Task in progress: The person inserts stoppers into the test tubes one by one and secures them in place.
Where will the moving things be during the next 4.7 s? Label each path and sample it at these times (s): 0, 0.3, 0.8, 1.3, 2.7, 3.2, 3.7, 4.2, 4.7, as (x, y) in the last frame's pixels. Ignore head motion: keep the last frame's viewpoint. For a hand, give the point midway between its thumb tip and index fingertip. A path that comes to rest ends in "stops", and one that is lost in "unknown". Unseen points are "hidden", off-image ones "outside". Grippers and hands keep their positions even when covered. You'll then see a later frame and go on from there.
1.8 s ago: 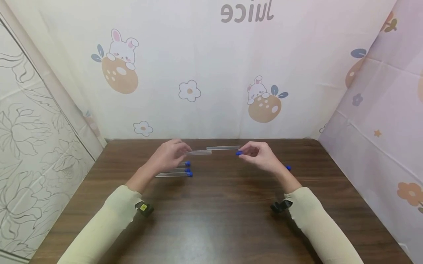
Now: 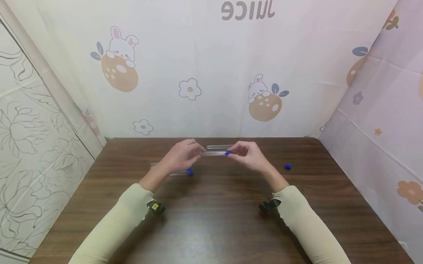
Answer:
right hand: (235, 155) (235, 156) (233, 158) (233, 161) (234, 164) (234, 166) (234, 165) (234, 158) (235, 157)

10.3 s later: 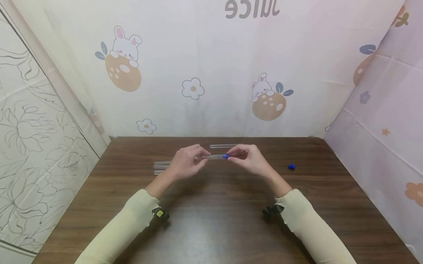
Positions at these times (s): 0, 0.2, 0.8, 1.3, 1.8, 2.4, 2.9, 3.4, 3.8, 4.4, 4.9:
clear test tube: (210, 157) (209, 157) (202, 155) (190, 152) (186, 150) (182, 146) (181, 145) (179, 145) (179, 147) (179, 152) (178, 155)
blue stopper: (226, 156) (226, 155) (219, 154) (207, 151) (202, 149) (198, 144) (197, 142) (195, 143) (194, 144) (193, 149) (191, 154)
left hand: (215, 158) (214, 158) (206, 155) (193, 153) (189, 151) (185, 147) (184, 145) (183, 146) (183, 147) (182, 153) (181, 156)
right hand: (234, 157) (234, 157) (243, 156) (257, 154) (268, 152) (279, 147) (286, 147) (294, 153) (298, 159) (301, 166) (299, 168)

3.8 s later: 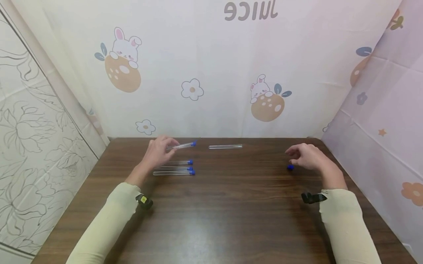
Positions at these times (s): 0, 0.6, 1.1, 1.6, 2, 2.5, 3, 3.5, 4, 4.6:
clear test tube: (178, 147) (179, 152) (177, 156) (176, 157) (177, 159) (177, 159) (177, 159) (173, 161) stops
blue stopper: (194, 144) (193, 150) (191, 155) (191, 157) stops
blue stopper: (290, 168) (290, 168) (290, 167) (290, 167) (290, 166) (290, 167) (290, 167) (289, 166) (290, 162) (282, 159)
left hand: (182, 148) (182, 153) (181, 156) (180, 158) (180, 159) (181, 159) (181, 158) (181, 156) (181, 152) (189, 151)
right hand: (296, 159) (299, 166) (298, 168) (298, 169) (298, 169) (299, 169) (299, 170) (299, 168) (299, 164) (290, 162)

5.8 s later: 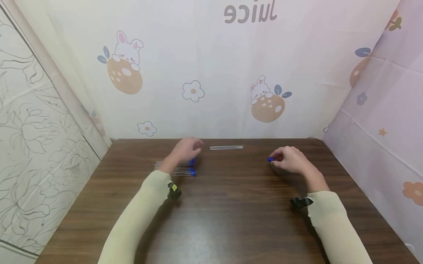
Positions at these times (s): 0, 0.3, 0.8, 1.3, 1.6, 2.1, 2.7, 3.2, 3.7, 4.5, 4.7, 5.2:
clear test tube: (227, 148) (227, 148) (227, 148) (227, 148) (227, 148) (227, 148) (228, 150) (228, 151) (228, 151) (224, 144) (223, 142) (214, 138)
blue stopper: (270, 159) (269, 158) (267, 157) (266, 157) (265, 156) (265, 156) (265, 155) (266, 155) (265, 153) (265, 149) (263, 147) (263, 143)
left hand: (208, 147) (213, 144) (219, 143) (224, 143) (228, 144) (229, 149) (230, 151) (230, 150) (230, 151) (226, 145) (223, 143) (215, 139)
right hand: (278, 162) (277, 161) (275, 161) (275, 159) (274, 158) (274, 158) (273, 157) (275, 157) (274, 156) (273, 151) (272, 150) (271, 145)

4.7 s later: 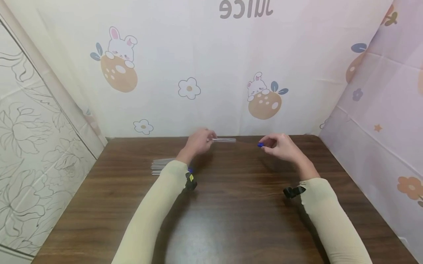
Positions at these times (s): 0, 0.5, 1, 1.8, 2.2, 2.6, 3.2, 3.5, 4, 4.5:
clear test tube: (219, 139) (211, 136) (207, 138) (196, 142) (193, 144) (191, 146) (197, 147) (200, 147) (206, 148) (210, 148)
blue stopper: (260, 144) (260, 140) (259, 140) (256, 142) (254, 144) (252, 144) (249, 147) (246, 147) (241, 147) (235, 148)
left hand: (220, 141) (212, 136) (207, 139) (196, 143) (192, 145) (190, 147) (194, 149) (198, 149) (204, 149) (208, 149)
right hand: (269, 147) (268, 143) (267, 142) (264, 144) (263, 146) (261, 148) (257, 149) (255, 149) (249, 149) (242, 150)

